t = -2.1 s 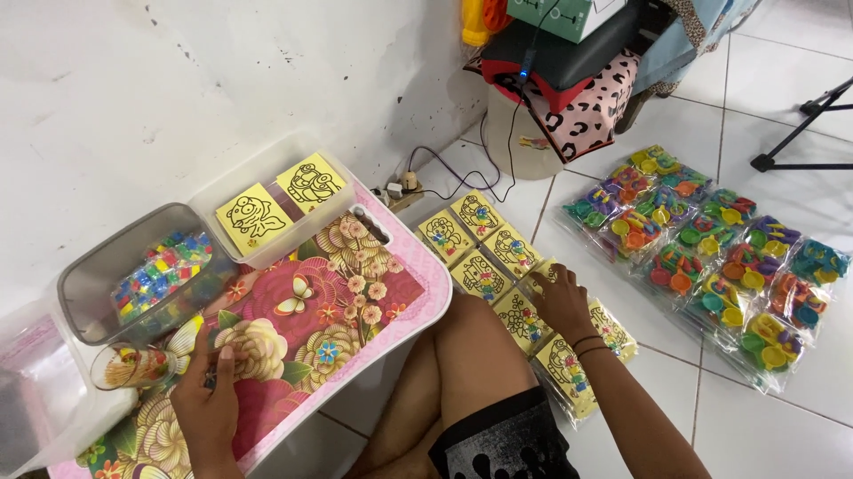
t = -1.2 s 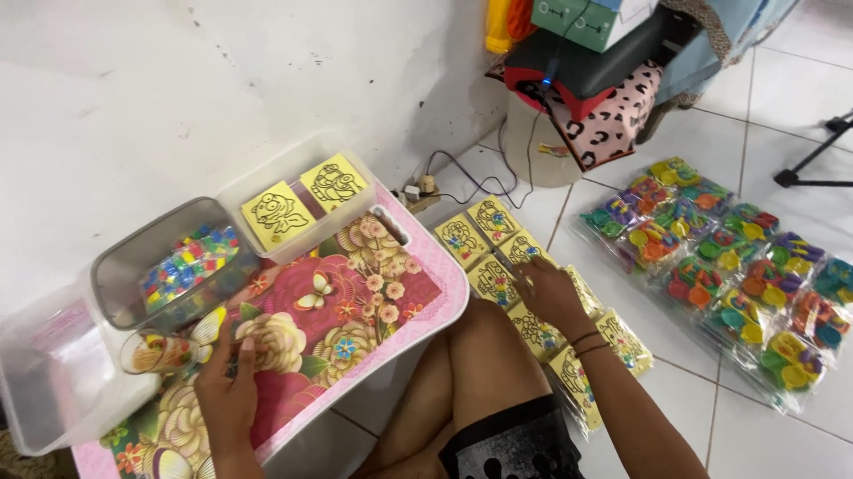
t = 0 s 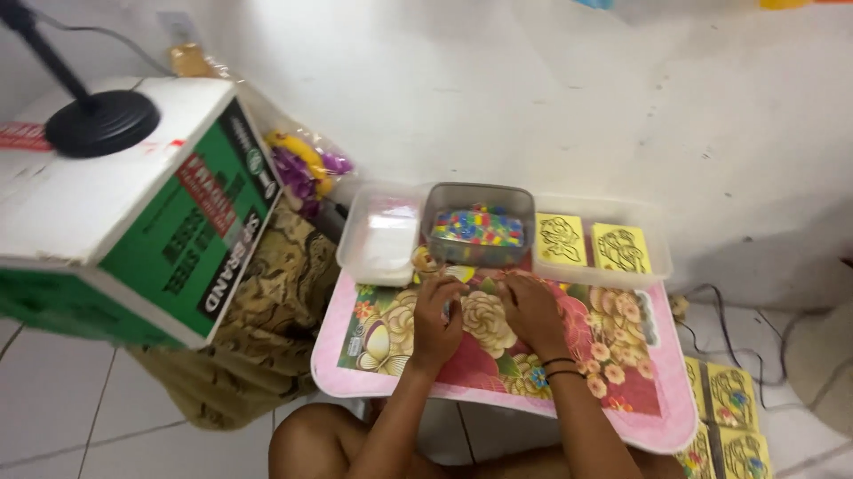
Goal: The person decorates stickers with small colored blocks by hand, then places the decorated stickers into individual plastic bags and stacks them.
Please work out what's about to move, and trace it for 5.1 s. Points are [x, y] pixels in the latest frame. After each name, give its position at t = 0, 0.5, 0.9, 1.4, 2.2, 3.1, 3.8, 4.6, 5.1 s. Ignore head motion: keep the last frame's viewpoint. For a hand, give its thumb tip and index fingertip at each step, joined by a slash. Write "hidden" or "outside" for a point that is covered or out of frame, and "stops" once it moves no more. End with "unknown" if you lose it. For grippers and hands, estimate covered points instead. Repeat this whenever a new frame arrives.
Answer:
clear plastic bag: hidden hidden [396, 243] [391, 193] [508, 304] [506, 302] [513, 308] stops
left hand: [460, 295]/[471, 287] [390, 245]/[388, 235] [394, 268]/[381, 259] [398, 211]/[391, 208] [496, 323]/[504, 306] [496, 301]/[498, 304] [511, 300]/[500, 310] [499, 306]/[497, 309] [506, 307]/[500, 310]
right hand: [499, 288]/[503, 293] [505, 284]/[508, 300] [508, 290]/[512, 302] [507, 289]/[512, 300] [518, 288]/[518, 285] [531, 294]/[529, 296] [541, 290]/[541, 295] [578, 284]/[564, 285] [602, 256]/[609, 241]

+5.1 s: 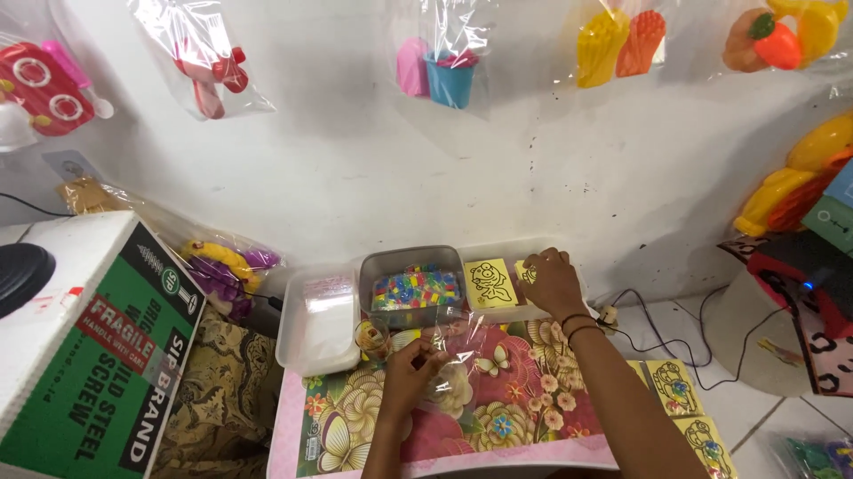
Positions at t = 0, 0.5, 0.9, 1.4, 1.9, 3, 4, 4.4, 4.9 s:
clear plastic bag: [456, 353] [453, 360] [459, 358] [456, 358] [456, 354] [448, 373] [449, 380] stops
yellow fish sticker card: [489, 283] [489, 283] [489, 283] [488, 275] [497, 273] [494, 304] [469, 356] [458, 370] [452, 383]
right hand: [525, 284]/[528, 268] [524, 280]/[531, 257] [500, 279]/[512, 284] [509, 294]/[521, 290] [526, 278]/[527, 267] [519, 285]/[511, 271] [488, 338]/[485, 322] [477, 360]/[471, 338] [473, 373]/[471, 352]

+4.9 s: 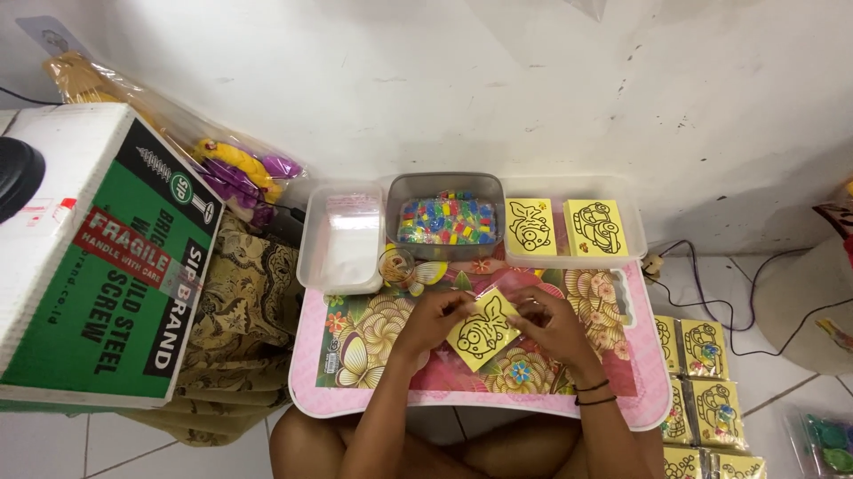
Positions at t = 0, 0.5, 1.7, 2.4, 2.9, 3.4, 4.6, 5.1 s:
clear plastic bag: [488, 326] [497, 294] [493, 300] [486, 304] stops
yellow fish sticker card: [484, 329] [492, 293] [477, 300] [471, 307] stops
small packet of colored blocks: hidden hidden hidden hidden [448, 223] [486, 218] [518, 301] [497, 302]
left hand: [473, 310]/[477, 317] [471, 300]/[453, 323] [460, 299]/[467, 300] [456, 306]/[461, 311] [457, 307]/[459, 315] [455, 306]/[458, 310] [450, 301]/[454, 313] [454, 304]/[454, 321]
right hand: [507, 322]/[507, 299] [523, 297]/[531, 279] [525, 308]/[515, 303] [531, 233]/[532, 236] [453, 235]/[455, 234] [481, 223]/[477, 221] [531, 301]/[526, 290] [519, 307]/[519, 283]

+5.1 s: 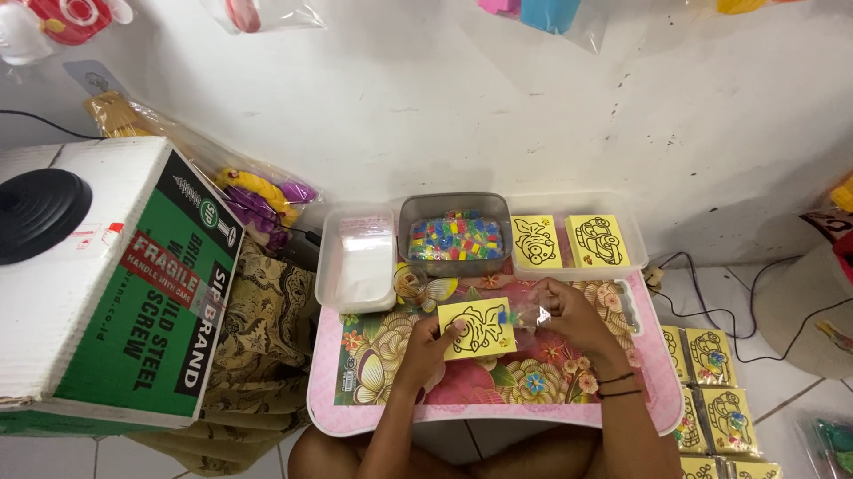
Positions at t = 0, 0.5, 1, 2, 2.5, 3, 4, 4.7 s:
clear plastic bag: [493, 326] [490, 324] [488, 329] [493, 340] [493, 340] [493, 339] [465, 338] [473, 331]
yellow fish sticker card: [477, 327] [474, 327] [476, 329] [482, 340] [481, 340] [481, 339] [460, 341] [465, 334]
small packet of colored blocks: [504, 317] [488, 315] [471, 324] [464, 328] [463, 323] [460, 320] hidden [438, 316]
left hand: [462, 320]/[462, 337] [458, 319]/[468, 328] [463, 322]/[466, 337] [462, 331]/[468, 344] [462, 328]/[460, 353] [461, 328]/[461, 351] [455, 315]/[441, 347] [450, 318]/[446, 344]
right hand: [525, 321]/[524, 297] [501, 313]/[523, 285] [483, 322]/[497, 312] [495, 331]/[496, 327] [490, 330]/[493, 327] [491, 313]/[498, 316] [438, 292]/[416, 285] [424, 293]/[418, 290]

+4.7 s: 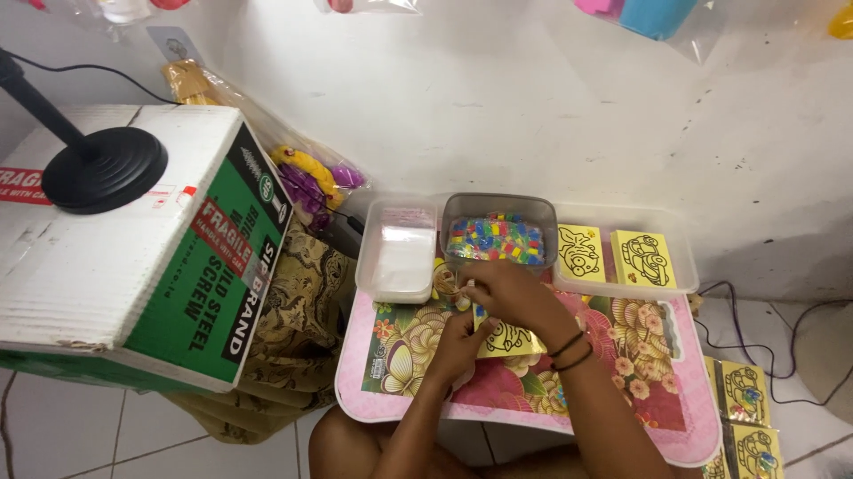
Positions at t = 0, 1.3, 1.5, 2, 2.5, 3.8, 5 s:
clear plastic bag: [516, 333] [516, 323] [517, 325] [516, 329] [515, 329] [514, 318] [524, 360]
yellow fish sticker card: [507, 334] [503, 324] [503, 326] [505, 328] [505, 328] [502, 318] [526, 361]
small packet of colored blocks: [481, 313] [483, 306] [485, 307] [487, 309] [487, 310] [484, 304] [510, 373]
left hand: [493, 316]/[487, 342] [486, 313]/[488, 325] [483, 313]/[484, 325] [496, 324]/[490, 329] [497, 325]/[492, 329] [493, 318]/[491, 326] [497, 324]/[505, 321]
right hand: [471, 288]/[463, 285] [542, 324]/[541, 315] [540, 325]/[539, 318] [532, 333]/[533, 325] [535, 336]/[536, 327] [526, 336]/[566, 279] [546, 335]/[544, 326]

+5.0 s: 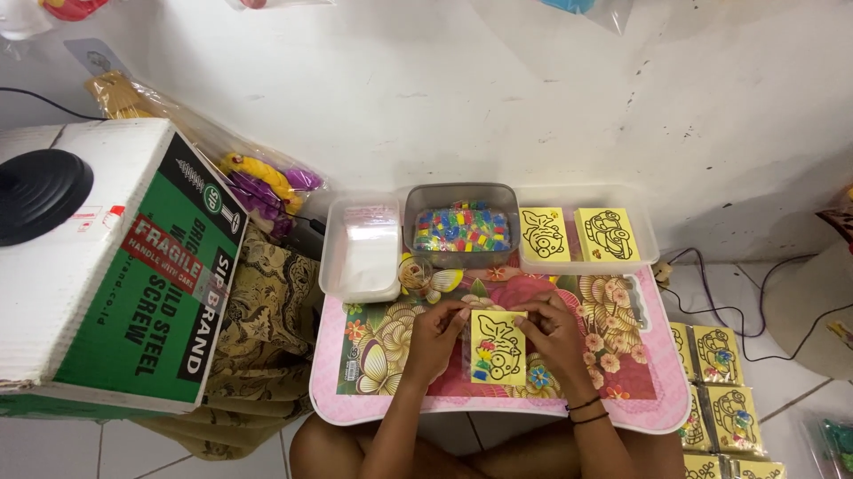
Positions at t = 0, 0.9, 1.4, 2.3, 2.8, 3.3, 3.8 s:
clear plastic bag: [496, 346] [503, 345] [502, 335] [496, 326] [499, 327] [500, 328] [520, 329]
yellow fish sticker card: [497, 347] [506, 345] [502, 335] [496, 326] [499, 327] [501, 328] [523, 329]
small packet of colored blocks: [482, 361] [492, 361] [488, 357] hidden hidden [490, 332] [509, 340]
left hand: [465, 314]/[474, 309] [462, 310]/[472, 308] [496, 333]/[491, 304] [491, 331]/[488, 299] stops
right hand: [516, 319]/[513, 310] [521, 313]/[524, 297] [513, 301]/[515, 294] [495, 330]/[499, 295] [502, 322]/[522, 289] [506, 332]/[516, 292] [542, 339]/[539, 311]

